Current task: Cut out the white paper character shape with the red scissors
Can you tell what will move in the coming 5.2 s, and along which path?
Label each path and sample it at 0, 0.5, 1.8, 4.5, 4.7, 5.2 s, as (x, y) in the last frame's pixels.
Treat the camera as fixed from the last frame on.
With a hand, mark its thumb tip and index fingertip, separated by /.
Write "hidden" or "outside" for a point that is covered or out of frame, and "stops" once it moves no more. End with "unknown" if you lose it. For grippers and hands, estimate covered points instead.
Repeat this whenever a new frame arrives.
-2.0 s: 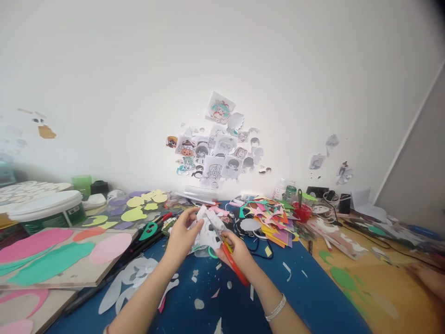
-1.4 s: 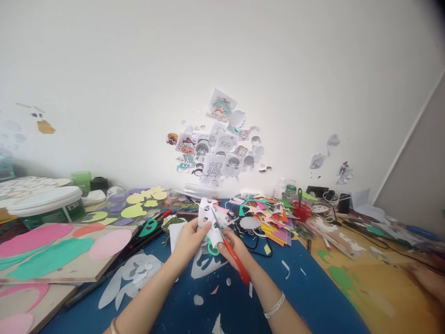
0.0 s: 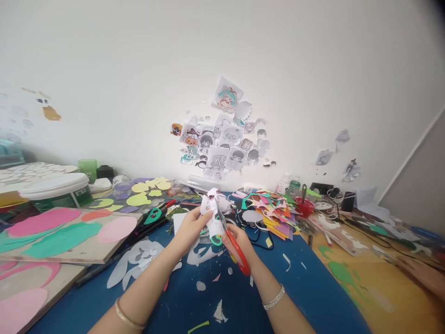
white paper character sheet: (213, 216) (210, 217) (214, 205) (208, 208) (208, 208) (213, 207)
left hand: (215, 210)/(214, 216) (210, 213)/(205, 223) (211, 208)/(213, 223) stops
right hand: (220, 235)/(217, 231) (221, 238)/(217, 237) (221, 235)/(216, 233) (218, 238)/(211, 232) (217, 238)/(209, 235) (217, 236)/(207, 232)

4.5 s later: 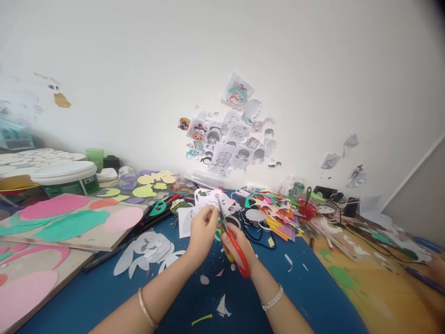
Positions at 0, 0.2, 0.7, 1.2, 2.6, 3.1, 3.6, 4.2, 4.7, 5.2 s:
left hand: (218, 209)/(218, 219) (218, 210)/(218, 219) (216, 209)/(220, 217) (216, 206)/(216, 210) (214, 206)/(213, 209) (213, 205)/(213, 212) stops

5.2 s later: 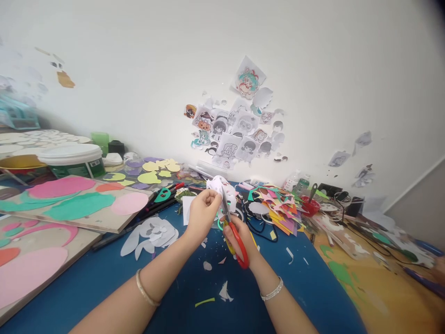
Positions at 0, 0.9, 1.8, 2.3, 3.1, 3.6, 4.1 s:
left hand: (220, 196)/(218, 202) (221, 198)/(217, 204) (221, 202)/(217, 207) (223, 205)/(221, 209) (226, 199)/(221, 207) (220, 193)/(215, 197) (222, 194)/(217, 204)
right hand: (223, 226)/(220, 222) (225, 226)/(221, 223) (225, 225)/(222, 219) (227, 224)/(223, 217) (232, 226)/(222, 215) stops

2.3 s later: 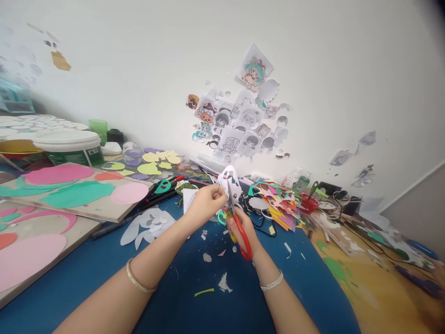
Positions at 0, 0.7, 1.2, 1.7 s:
white paper character sheet: (229, 184) (228, 186) (223, 189) (222, 191)
left hand: (225, 198)/(223, 202) (228, 193)/(223, 201) (222, 186)/(217, 191) (224, 188)/(219, 197)

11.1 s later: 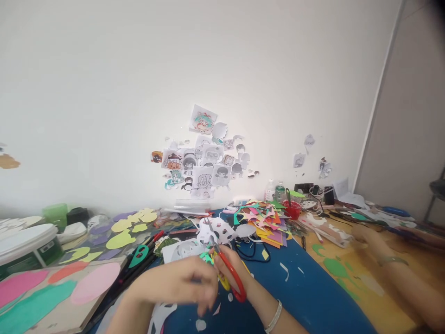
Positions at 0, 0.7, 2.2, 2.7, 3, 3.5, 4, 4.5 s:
white paper character sheet: (215, 231) (207, 234) (204, 236) (202, 240) (199, 241) (199, 241) (202, 240) (205, 239)
left hand: (214, 279)/(201, 301) (210, 230)/(204, 253) (207, 235)/(199, 248) (202, 233)/(195, 245) (194, 231)/(187, 240) (198, 234)/(192, 243) (200, 233)/(202, 227) (205, 238)/(202, 221)
right hand: (215, 256)/(209, 256) (215, 256)/(211, 257) (214, 261)/(211, 256) (213, 266)/(212, 265) unknown

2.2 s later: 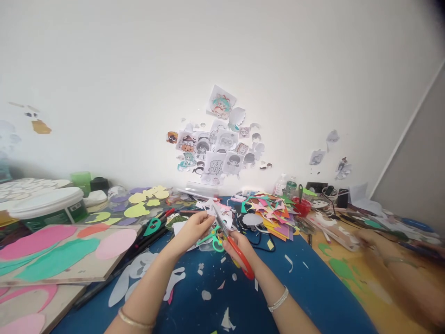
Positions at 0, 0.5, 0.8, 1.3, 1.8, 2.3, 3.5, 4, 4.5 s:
red scissors: (230, 241) (231, 242) (233, 242) (237, 241) (237, 242) (238, 242) (239, 234) (240, 232) (240, 238)
white paper character sheet: (214, 217) (212, 220) (208, 221) (209, 221) (212, 221) (214, 220) (214, 249) (227, 243) (223, 241)
left hand: (217, 216)/(209, 227) (213, 214)/(205, 224) (204, 211)/(198, 219) (208, 214)/(202, 222) (211, 213)/(212, 209) (215, 218)/(212, 203) (211, 227)/(208, 229) (226, 237)/(229, 242) (217, 221)/(217, 219)

